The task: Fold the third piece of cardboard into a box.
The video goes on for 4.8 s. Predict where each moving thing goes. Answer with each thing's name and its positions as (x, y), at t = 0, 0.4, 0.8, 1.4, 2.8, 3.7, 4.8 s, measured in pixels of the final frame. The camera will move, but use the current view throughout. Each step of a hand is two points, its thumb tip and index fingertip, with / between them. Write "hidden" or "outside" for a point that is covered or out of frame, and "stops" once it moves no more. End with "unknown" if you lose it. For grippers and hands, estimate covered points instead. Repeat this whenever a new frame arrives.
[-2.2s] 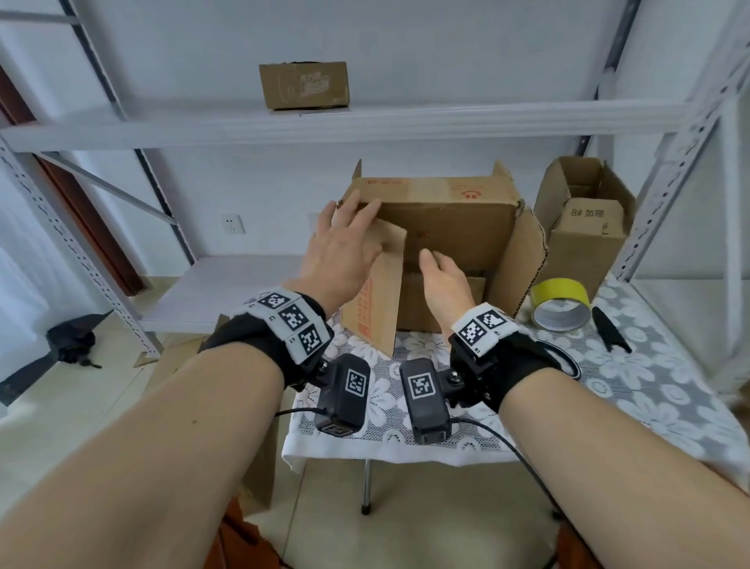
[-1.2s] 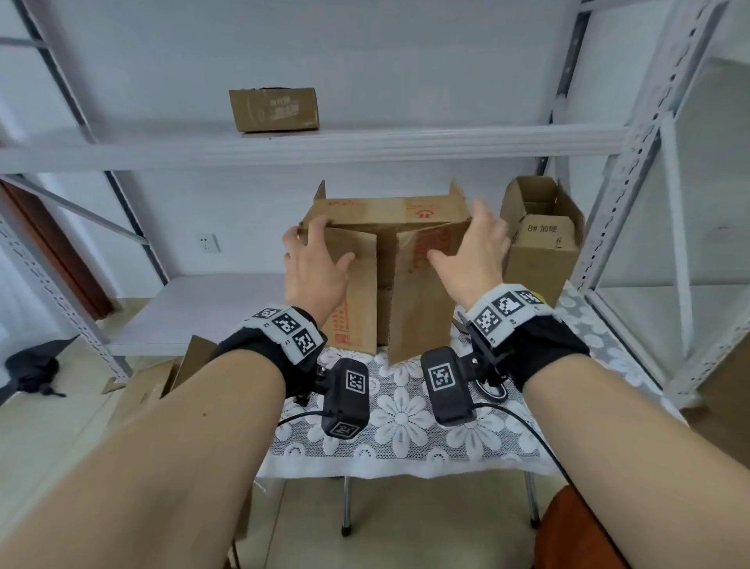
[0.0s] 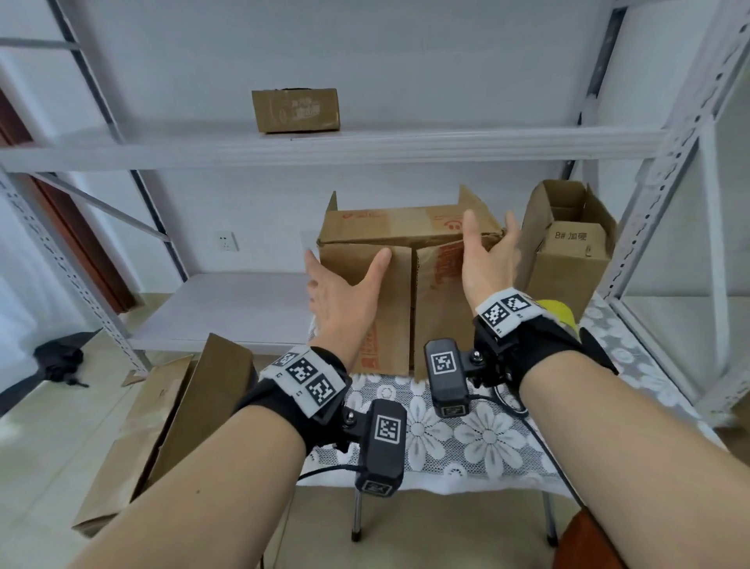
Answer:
large cardboard box with red print: (408, 285) (405, 285) (402, 283) (410, 282) (393, 239) (393, 250) (419, 271)
left hand: (384, 251)/(306, 250) (389, 259)/(311, 221) (400, 265)/(330, 229) (412, 271)/(312, 221) (372, 231)/(381, 253) (385, 252)/(284, 182) (406, 218)/(385, 177)
right hand: (468, 213)/(509, 211) (456, 229)/(486, 220) (446, 248)/(495, 226) (438, 298)/(485, 273) (412, 207)/(462, 145) (410, 264)/(443, 185) (469, 263)/(509, 276)

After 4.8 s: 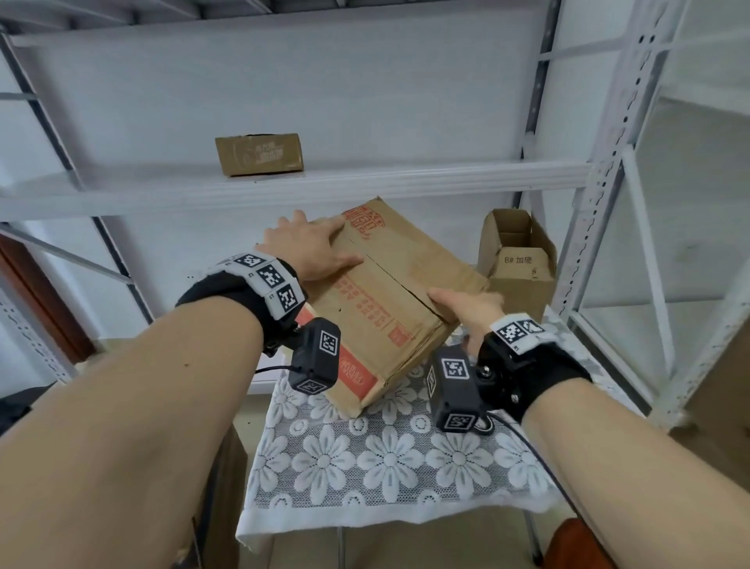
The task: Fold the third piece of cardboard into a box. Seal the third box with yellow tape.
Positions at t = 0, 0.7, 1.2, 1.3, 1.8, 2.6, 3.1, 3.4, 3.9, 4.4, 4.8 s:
large cardboard box with red print: (381, 303) (352, 310) (336, 311) (336, 300) (381, 323) (387, 351) stops
yellow tape roll: (502, 343) (502, 343) (502, 343) (502, 343) hidden hidden (503, 330) (504, 337) (499, 320) (442, 248) (442, 251)
left hand: (365, 254)/(343, 216) (339, 255)/(304, 229) (311, 249)/(289, 239) (307, 237)/(285, 229) (335, 256)/(311, 257) (435, 358)/(414, 288) (464, 339)/(429, 284) (466, 334)/(429, 285) (462, 322)/(433, 282) (443, 306)/(411, 284) (368, 292)/(324, 287)
right hand: (426, 292)/(465, 302) (400, 290)/(407, 283) (386, 275)/(399, 260) (380, 270)/(392, 254) (424, 264)/(428, 256) (446, 277)/(433, 270) (497, 334)/(511, 326) (505, 351)/(525, 334) (486, 324)/(510, 339) (424, 275)/(450, 269) (428, 276)/(456, 270)

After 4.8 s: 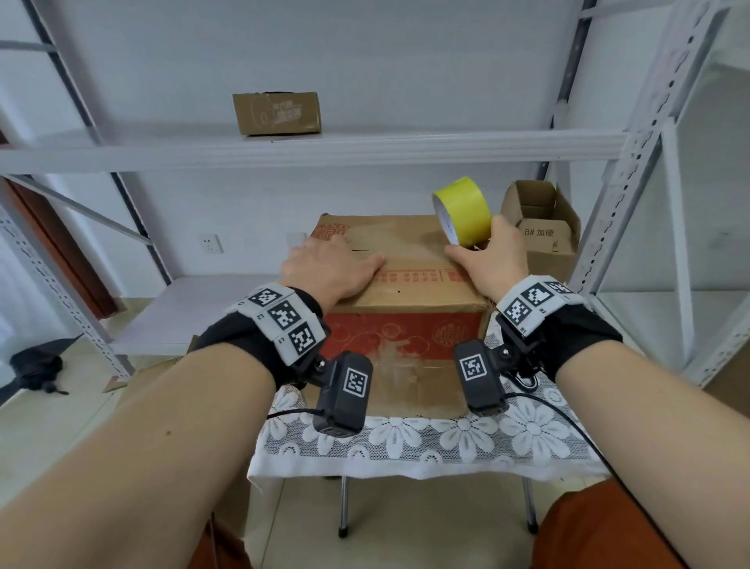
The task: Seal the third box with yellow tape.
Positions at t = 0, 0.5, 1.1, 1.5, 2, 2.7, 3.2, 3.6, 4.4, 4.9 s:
yellow tape roll: (462, 212) (458, 211) (461, 205) (458, 207) (453, 207) (409, 202) (387, 219) (386, 223) (394, 231) (392, 226)
left hand: (383, 254)/(338, 248) (384, 249)/(345, 246) (381, 249)/(331, 253) (382, 249)/(336, 258) (379, 251)/(336, 250) (376, 261)/(375, 218) (392, 215)/(396, 235) (363, 200)/(380, 238) (405, 257)/(406, 247) (382, 209)/(398, 237)
right hand: (446, 241)/(474, 237) (440, 240)/(469, 237) (447, 230)/(474, 228) (447, 231)/(474, 229) (444, 234)/(468, 230) (388, 190)/(394, 223) (396, 195)/(399, 244) (375, 243)/(388, 251) (388, 196)/(391, 239) (382, 219)/(375, 242)

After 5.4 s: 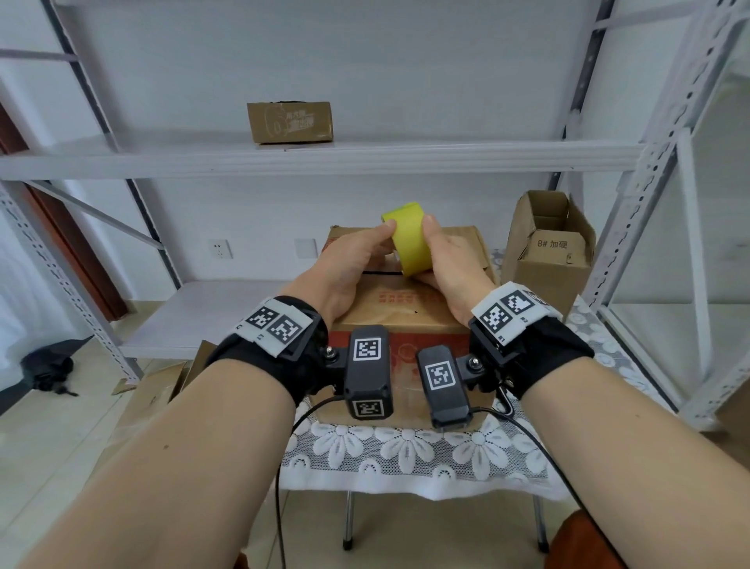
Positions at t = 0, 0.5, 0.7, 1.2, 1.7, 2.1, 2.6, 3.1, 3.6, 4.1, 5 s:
left hand: (394, 222)/(405, 247) (412, 227)/(409, 249) (396, 221)/(401, 237) (414, 258)/(369, 206) (414, 228)/(385, 215) (394, 224)/(380, 220) (379, 219)/(395, 238) (390, 211)/(388, 226) (400, 216)/(387, 233) (395, 212)/(405, 241) (392, 212)/(396, 236)
right hand: (419, 213)/(396, 249) (413, 216)/(393, 244) (410, 227)/(390, 242) (412, 216)/(402, 246) (419, 221)/(405, 238) (403, 238)/(402, 237) (395, 254)/(399, 240) (409, 243)/(409, 236) (411, 247)/(409, 237) (397, 248)/(399, 246) (412, 233)/(409, 240)

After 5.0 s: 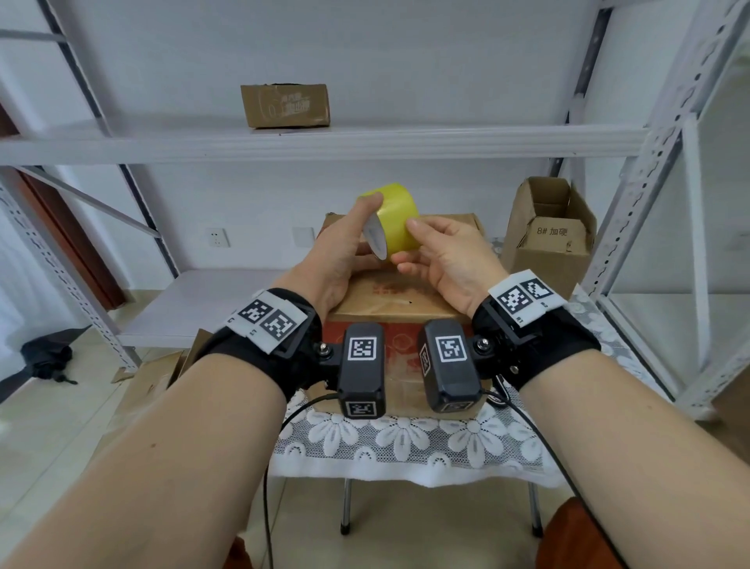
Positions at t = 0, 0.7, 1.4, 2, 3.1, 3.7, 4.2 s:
yellow tape roll: (390, 221) (401, 225) (394, 224) (402, 233) (393, 221) (392, 221) (389, 227)
left hand: (388, 197)/(392, 222) (402, 203)/(391, 214) (381, 191)/(403, 242) (415, 267)/(387, 212) (381, 195)/(392, 220) (390, 195)/(394, 223) (364, 182)/(371, 230)
right hand: (407, 219)/(404, 225) (390, 219)/(395, 234) (401, 229)/(399, 228) (396, 213)/(400, 238) (406, 220)/(403, 227) (392, 233)/(400, 232) (395, 240)/(392, 233)

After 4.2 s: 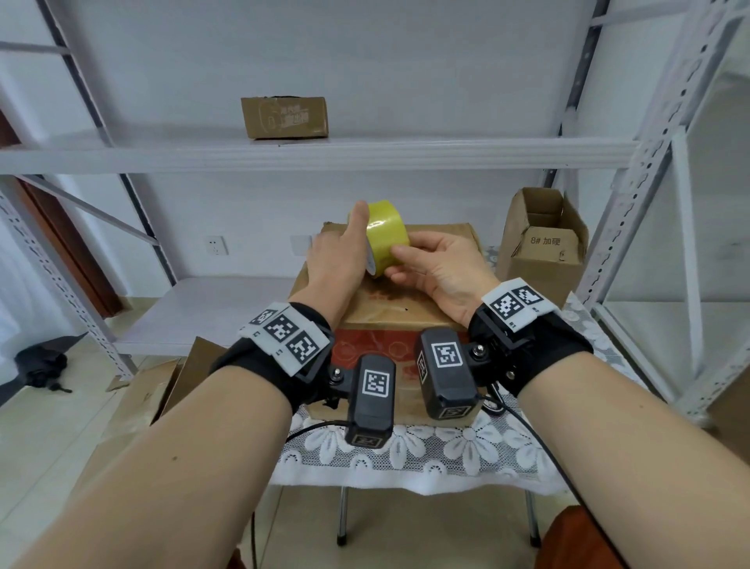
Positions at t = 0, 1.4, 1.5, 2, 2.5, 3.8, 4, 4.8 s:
yellow tape roll: (384, 237) (387, 243) (386, 243) (384, 240) (384, 234) (388, 235) (386, 232) (400, 241)
left hand: (360, 193)/(367, 239) (382, 219)/(372, 227) (377, 215)/(371, 226) (370, 208)/(375, 225) (396, 216)/(380, 230) (377, 205)/(391, 242) (364, 199)/(388, 245) (407, 233)/(383, 226)
right hand: (391, 250)/(387, 243) (377, 257)/(398, 258) (379, 264)/(391, 255) (398, 239)/(397, 240) (401, 238)/(397, 233) (395, 227)/(395, 241) (398, 230)/(397, 237) (417, 213)/(422, 243)

